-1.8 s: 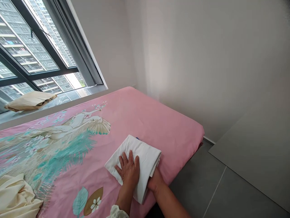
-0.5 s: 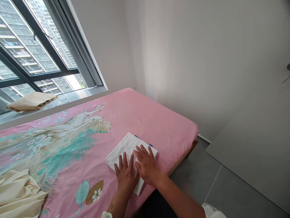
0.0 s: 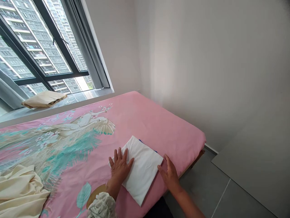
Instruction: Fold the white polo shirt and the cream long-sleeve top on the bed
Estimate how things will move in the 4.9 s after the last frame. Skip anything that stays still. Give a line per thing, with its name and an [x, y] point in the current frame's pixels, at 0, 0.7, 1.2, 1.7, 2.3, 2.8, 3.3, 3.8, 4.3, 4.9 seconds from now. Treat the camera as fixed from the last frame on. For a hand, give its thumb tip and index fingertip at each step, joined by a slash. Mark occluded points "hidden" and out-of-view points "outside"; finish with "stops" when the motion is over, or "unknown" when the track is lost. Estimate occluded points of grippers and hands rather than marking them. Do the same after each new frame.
white polo shirt with blue collar: [140, 168] [133, 163] [138, 163] [111, 195] [110, 201] [113, 200] [113, 197] [109, 197] [111, 194] [109, 200]
left hand: [133, 160]/[127, 151] [150, 174]/[151, 157] [134, 157]/[134, 144] outside/[85, 211] outside/[81, 214] [88, 186]/[88, 188] [88, 180]/[92, 180] [102, 204]/[101, 188] [107, 204]/[102, 186] outside/[108, 215]
right hand: [159, 166]/[165, 156] [158, 171]/[154, 165] [150, 160]/[150, 149] [136, 177]/[138, 172] [136, 180]/[137, 180] [128, 162]/[128, 162] [127, 159]/[128, 160] [115, 187]/[115, 171] [111, 206]/[113, 181] outside/[116, 206]

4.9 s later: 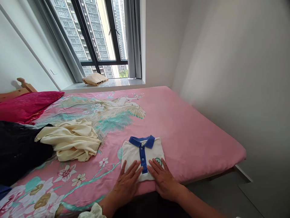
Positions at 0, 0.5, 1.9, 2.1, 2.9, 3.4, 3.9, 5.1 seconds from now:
white polo shirt with blue collar: [143, 159] [143, 159] [142, 165] [139, 164] [139, 165] [138, 165] [146, 160] [144, 158]
left hand: [133, 181]/[143, 168] [125, 178]/[137, 167] [125, 165]/[126, 165] [121, 151]/[121, 148] [140, 163]/[140, 152] [123, 164]/[120, 162] [137, 152]/[129, 143] [161, 163]/[160, 154]
right hand: [156, 181]/[148, 165] [158, 172]/[149, 164] [158, 148]/[159, 145] [165, 159]/[166, 155] [154, 152]/[156, 152] [153, 154]/[155, 152] [161, 155]/[161, 152] [152, 135]/[155, 137]

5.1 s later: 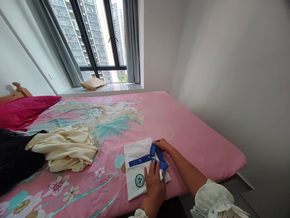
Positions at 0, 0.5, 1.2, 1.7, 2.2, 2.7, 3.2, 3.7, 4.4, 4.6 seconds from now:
white polo shirt with blue collar: [143, 167] [118, 179] [120, 179] [119, 177] [118, 173] [119, 173] [118, 174] [117, 174] [132, 165] [131, 165]
left hand: [161, 173]/[160, 163] [86, 201]/[89, 195] [113, 193]/[112, 180] [136, 155]/[136, 155] [142, 145]/[142, 147] [144, 144]/[144, 146] [143, 145]/[144, 148] [146, 143]/[146, 143] [162, 154]/[162, 149] [155, 166]/[156, 158]
right hand: [152, 142]/[155, 144] [90, 149]/[97, 143] [149, 173]/[147, 166] [149, 179]/[146, 162] [153, 182]/[147, 164] [155, 172]/[152, 166] [155, 172]/[151, 166] [153, 165]/[150, 160] [181, 152]/[178, 152] [181, 155]/[177, 152]

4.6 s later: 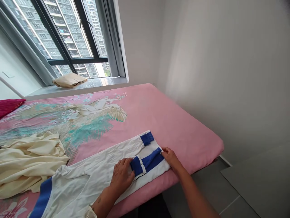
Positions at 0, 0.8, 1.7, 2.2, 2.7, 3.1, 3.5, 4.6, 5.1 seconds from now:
white polo shirt with blue collar: [103, 176] [109, 175] [109, 172] [110, 172] [110, 172] [112, 179] [106, 182] [101, 180] [109, 172]
left hand: [132, 172]/[134, 162] [149, 149]/[145, 140] [145, 147]/[143, 140] [150, 165]/[150, 154] [151, 160]/[152, 150] [149, 170]/[150, 159] [91, 200]/[99, 187] [112, 180]/[111, 167] [148, 147]/[144, 139]

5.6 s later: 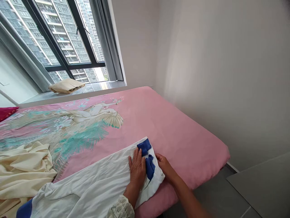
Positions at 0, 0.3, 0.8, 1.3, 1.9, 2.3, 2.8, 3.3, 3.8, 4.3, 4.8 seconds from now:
white polo shirt with blue collar: [101, 187] [101, 186] [97, 191] [92, 197] [82, 204] [87, 201] [85, 202] [73, 216] outside stops
left hand: [142, 158]/[141, 149] [142, 159]/[140, 149] [138, 157]/[134, 148] [132, 158]/[133, 151] [113, 186]/[112, 176] [131, 159]/[132, 149] [127, 161]/[128, 152] [123, 212]/[126, 217] [133, 213]/outside [134, 209]/[130, 214] [126, 210]/[121, 203]
right hand: [152, 159]/[147, 157] [154, 154]/[149, 146] unknown

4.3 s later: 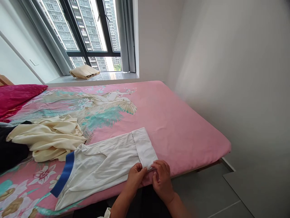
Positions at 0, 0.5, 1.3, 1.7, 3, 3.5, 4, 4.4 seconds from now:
white polo shirt with blue collar: [107, 163] [106, 164] [112, 166] [111, 168] [114, 165] [111, 162] [136, 155] [135, 155]
left hand: [148, 166]/[145, 170] [141, 167]/[137, 163] [58, 203]/[47, 202] [55, 197]/[55, 204] unknown
right hand: [157, 173]/[151, 167] [155, 168]/[148, 164] [131, 168]/[131, 156] outside/[60, 211] [60, 209]/[64, 198] [73, 191]/[69, 185] [154, 161]/[152, 157] [154, 160]/[152, 157]

